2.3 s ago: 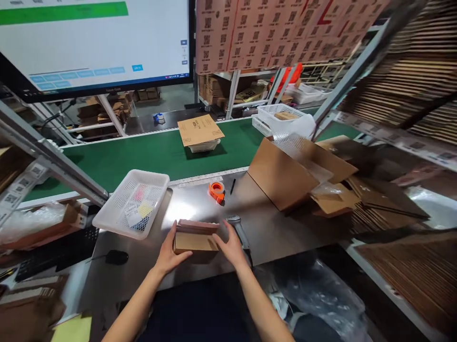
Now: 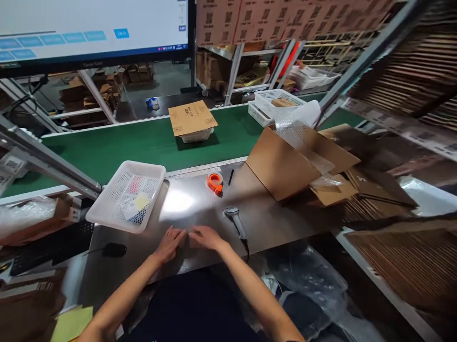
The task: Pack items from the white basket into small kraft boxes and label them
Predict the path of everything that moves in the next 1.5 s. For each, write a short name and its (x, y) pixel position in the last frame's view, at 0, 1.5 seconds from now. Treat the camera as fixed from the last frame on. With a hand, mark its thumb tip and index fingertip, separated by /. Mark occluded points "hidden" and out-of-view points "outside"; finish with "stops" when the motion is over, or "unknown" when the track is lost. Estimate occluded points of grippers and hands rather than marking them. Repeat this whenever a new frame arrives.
small kraft box: (185, 242) (220, 238)
right hand: (190, 232)/(190, 226) (222, 239)/(225, 227)

